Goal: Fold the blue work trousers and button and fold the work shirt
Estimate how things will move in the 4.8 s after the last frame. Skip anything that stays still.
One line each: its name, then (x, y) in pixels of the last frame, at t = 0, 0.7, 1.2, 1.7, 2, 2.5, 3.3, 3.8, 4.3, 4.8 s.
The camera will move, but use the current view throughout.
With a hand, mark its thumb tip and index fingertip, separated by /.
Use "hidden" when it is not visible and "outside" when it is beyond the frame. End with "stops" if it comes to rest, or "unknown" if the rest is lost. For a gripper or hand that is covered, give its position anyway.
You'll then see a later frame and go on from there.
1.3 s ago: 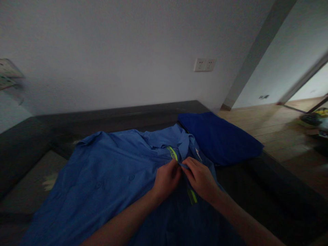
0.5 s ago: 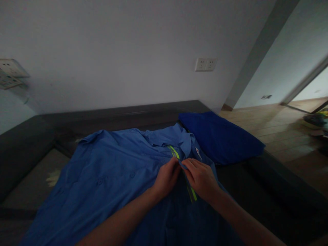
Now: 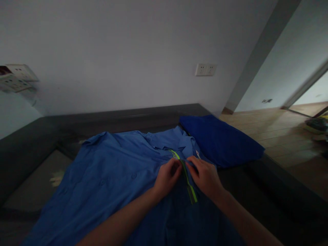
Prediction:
light blue work shirt: (138, 184) (141, 186) (141, 187) (139, 191) (139, 191) (140, 191) (138, 193) (140, 193) (141, 196) (142, 201)
left hand: (181, 166)/(181, 168) (159, 164)/(162, 161) (158, 169)/(160, 167) (159, 171)/(159, 169) (159, 170)/(160, 167) (160, 171)/(161, 167) (160, 171)/(160, 167) (160, 171)/(160, 168) (160, 170)/(159, 170) (160, 181)/(159, 186)
right hand: (188, 163)/(185, 164) (192, 157)/(190, 158) (192, 156)/(190, 158) (191, 157)/(189, 158) (189, 159)/(187, 160) (189, 160)/(187, 160) (173, 166)/(166, 163) (168, 167)/(166, 162) (166, 169)/(166, 167) (169, 176)/(168, 177)

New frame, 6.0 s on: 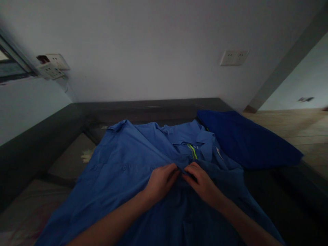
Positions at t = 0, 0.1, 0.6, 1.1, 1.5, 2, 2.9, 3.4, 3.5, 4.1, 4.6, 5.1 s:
light blue work shirt: (160, 181) (161, 181) (161, 185) (161, 185) (161, 183) (162, 185) (161, 194) stops
left hand: (177, 172)/(177, 177) (177, 172)/(176, 177) (178, 175)/(175, 181) (176, 178)/(175, 183) (178, 176)/(178, 181) (175, 169)/(177, 169) (158, 184)/(162, 182) (156, 185)/(163, 188) (155, 184)/(163, 186) (162, 189)/(163, 185) (162, 190)/(165, 184) (162, 188)/(163, 190)
right hand: (183, 175)/(181, 178) (184, 174)/(181, 175) (187, 171)/(187, 174) (185, 176)/(182, 178) (184, 178)/(180, 179) (188, 169)/(188, 169) (173, 183)/(162, 173) (168, 189)/(168, 188) (168, 190)/(167, 189) (168, 190)/(165, 189) (169, 190)/(166, 189) (168, 186)/(166, 187)

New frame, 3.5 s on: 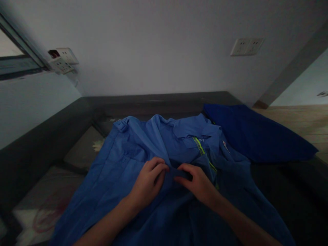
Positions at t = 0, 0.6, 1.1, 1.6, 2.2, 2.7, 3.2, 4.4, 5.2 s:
left hand: (163, 172)/(169, 173) (169, 176)/(170, 172) (169, 177)/(172, 172) (169, 175)/(170, 177) (166, 174)/(168, 176) (167, 175)/(171, 171) (170, 177)/(173, 173) (153, 161)/(155, 162) (166, 171)/(168, 169)
right hand: (174, 177)/(174, 176) (174, 177)/(172, 176) (175, 177)/(172, 176) (174, 174)/(172, 174) (176, 177)/(176, 180) (178, 173)/(175, 175) (177, 174)/(174, 175) (186, 160)/(186, 165) (186, 163)/(178, 156)

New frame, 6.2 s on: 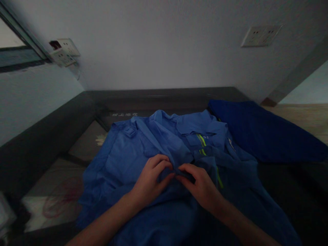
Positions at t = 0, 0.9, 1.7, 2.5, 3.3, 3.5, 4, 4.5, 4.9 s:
left hand: (172, 173)/(173, 171) (169, 172)/(170, 175) (174, 174)/(176, 171) (168, 173)/(172, 168) (162, 162)/(163, 163) (162, 164)/(164, 165) (166, 170)/(168, 167) (171, 174)/(173, 170) (172, 175)/(172, 176)
right hand: (177, 176)/(175, 175) (178, 173)/(176, 176) (181, 172)/(175, 175) (180, 173)/(177, 176) (200, 153)/(200, 154) (197, 158)/(189, 150) (175, 178)/(176, 180) (179, 175)/(176, 175) (180, 172)/(176, 175)

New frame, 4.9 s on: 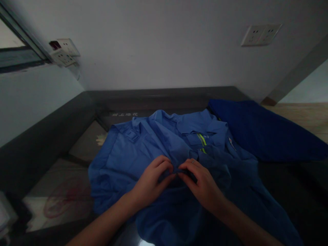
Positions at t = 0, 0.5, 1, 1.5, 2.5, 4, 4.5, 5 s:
light blue work shirt: (175, 178) (175, 177) (175, 177) (176, 177) (175, 177) (179, 177) (175, 172) (146, 182)
left hand: (173, 175)/(173, 175) (171, 173)/(173, 176) (171, 174)/(173, 174) (173, 172)/(177, 168) (171, 173)/(173, 173) (152, 163)/(160, 159) unknown
right hand: (181, 172)/(177, 174) (179, 172)/(178, 177) (180, 171)/(178, 173) (183, 169)/(179, 172) (183, 170)/(180, 171) (188, 225)/(178, 190) (246, 213)/(219, 194) (240, 146)/(237, 137)

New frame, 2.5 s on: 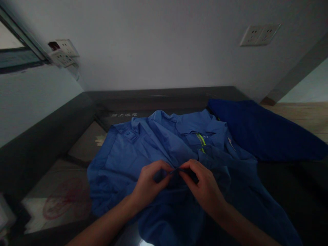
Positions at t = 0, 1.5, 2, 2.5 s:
light blue work shirt: (174, 178) (178, 177) (175, 172) (145, 183)
left hand: (170, 174)/(172, 174) (151, 164)/(159, 160) unknown
right hand: (182, 171)/(179, 172) (188, 226)/(177, 191) (246, 213)/(218, 194) (239, 146)/(236, 137)

